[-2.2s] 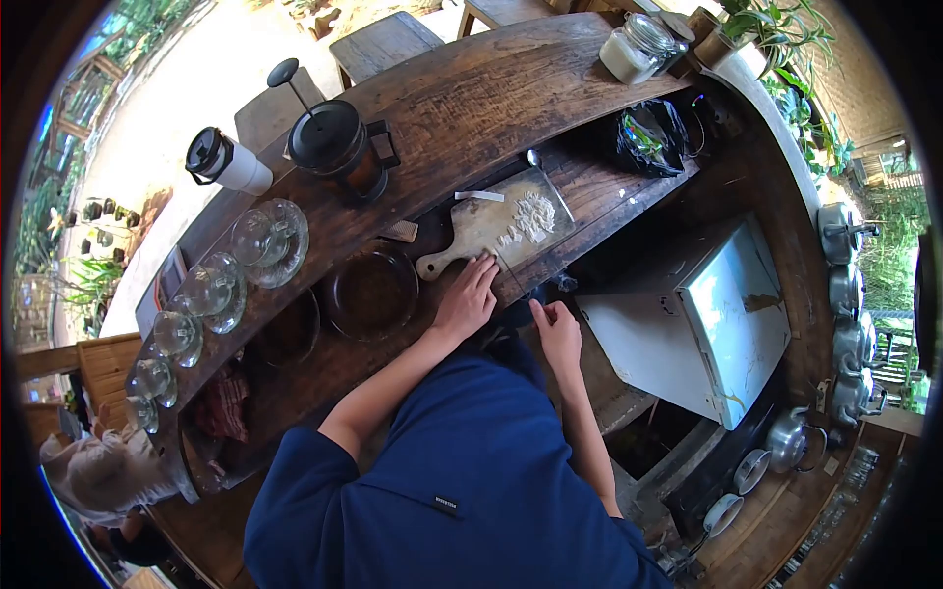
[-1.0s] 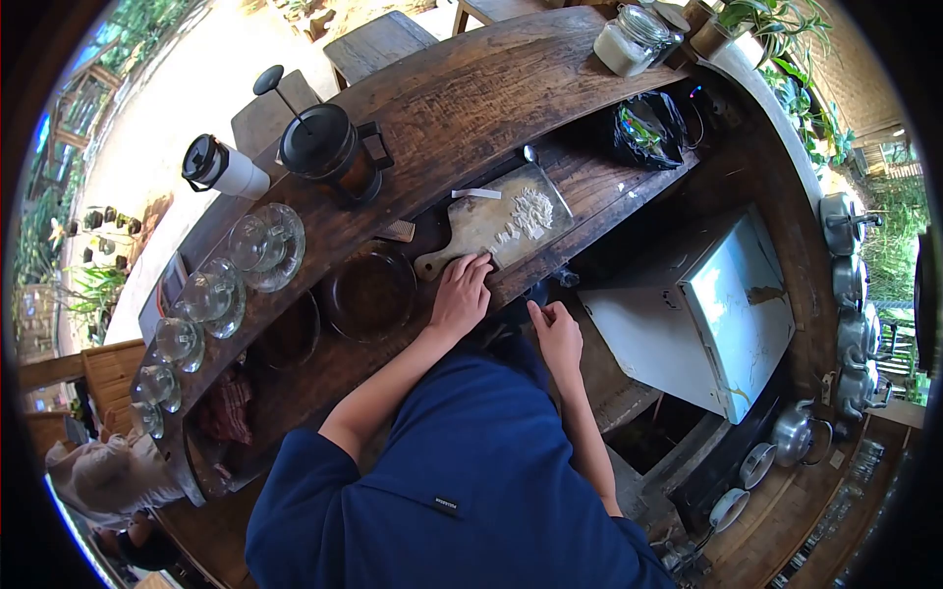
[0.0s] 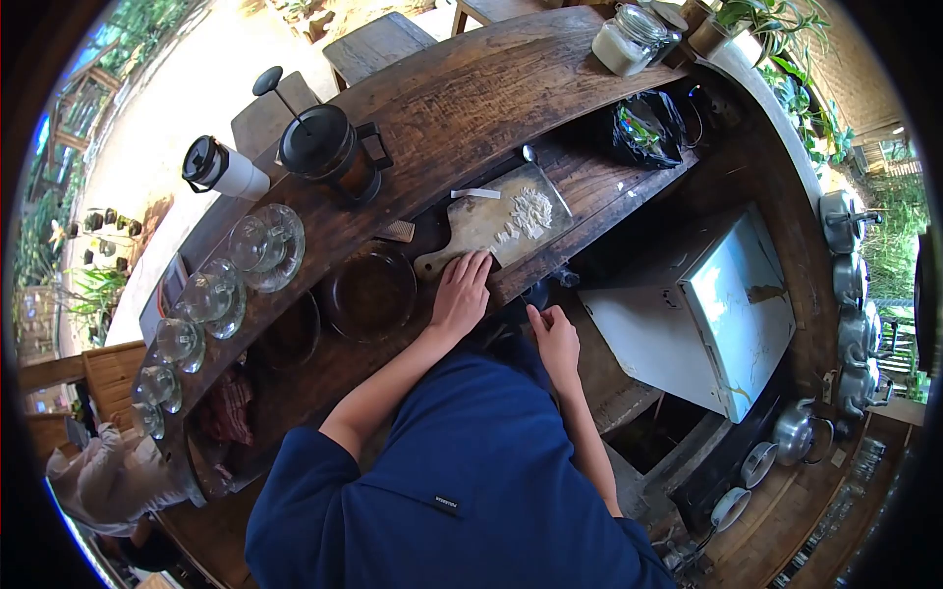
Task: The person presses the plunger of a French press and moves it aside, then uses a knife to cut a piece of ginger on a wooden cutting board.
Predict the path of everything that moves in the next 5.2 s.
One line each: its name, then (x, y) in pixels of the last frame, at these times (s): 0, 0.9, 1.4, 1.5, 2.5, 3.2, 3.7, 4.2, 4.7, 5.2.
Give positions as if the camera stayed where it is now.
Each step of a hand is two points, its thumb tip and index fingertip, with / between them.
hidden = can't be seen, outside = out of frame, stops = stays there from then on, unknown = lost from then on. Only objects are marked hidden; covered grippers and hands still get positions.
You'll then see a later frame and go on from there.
dark-bladed kitchen knife: (510, 281) (508, 278) (510, 283) (511, 280) (506, 281) (508, 284) (510, 279) (516, 263) (529, 251) (531, 267)
pale strip of ginger: (476, 193) (476, 193) (476, 193) (476, 193) (476, 193) (476, 193) (476, 193) (476, 193) (484, 193) (488, 222)
left hand: (485, 285)/(487, 256) (482, 284)/(485, 258) (479, 286)/(485, 257) (479, 286)/(484, 257) (480, 285)/(483, 259) (480, 286)/(484, 257) (472, 282)/(474, 257) (473, 262)/(471, 247) (483, 199)/(477, 175) (482, 224)/(481, 217)
right hand: (531, 307)/(542, 325) (527, 300)/(539, 315) (531, 308)/(542, 324) (532, 307)/(543, 323) (526, 306)/(538, 322) (529, 311)/(540, 327) (531, 302)/(542, 318) (534, 284)/(541, 302) (544, 273)/(550, 292) (547, 293)/(548, 311)

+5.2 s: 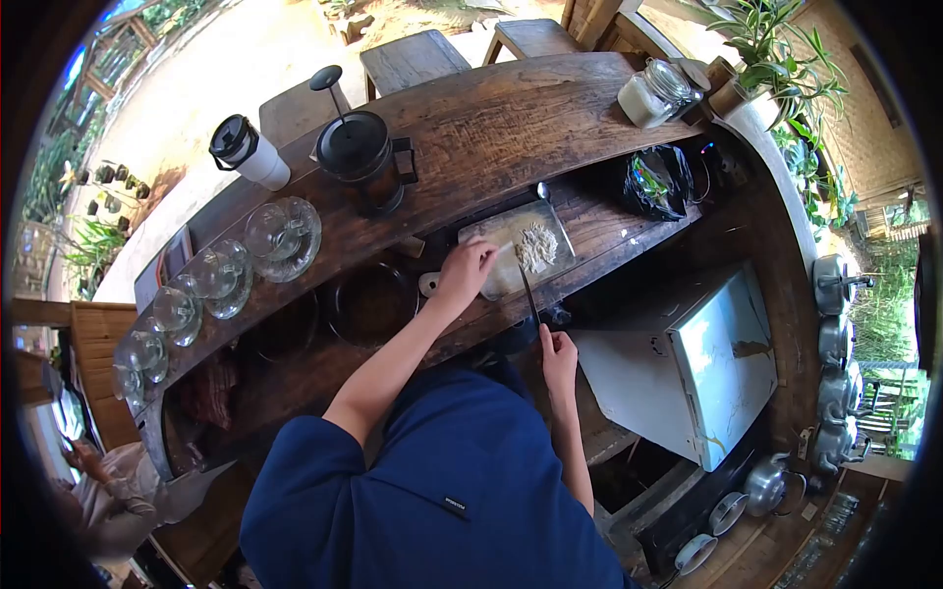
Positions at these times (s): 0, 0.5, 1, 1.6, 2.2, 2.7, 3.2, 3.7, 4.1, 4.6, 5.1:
pale strip of ginger: (497, 250) (501, 272) (508, 281) (503, 281) (508, 276) (509, 278) hidden hidden hidden hidden hidden
left hand: (491, 252)/(490, 245) (496, 275)/(498, 262) (499, 293)/(506, 281) (499, 295)/(507, 280) (503, 301)/(503, 280) (503, 300)/(504, 278) (502, 301)/(504, 277) (501, 297)/(505, 278) (503, 296)/(507, 278) stops
right hand: (542, 325)/(540, 343) (539, 326)/(538, 341) (540, 328)/(544, 344) (539, 330)/(545, 346) (541, 316)/(546, 333) (542, 329)/(550, 345) (540, 326)/(548, 342) (541, 321)/(548, 336) (555, 321)/(561, 336) (551, 322)/(557, 335) (545, 324)/(552, 335)

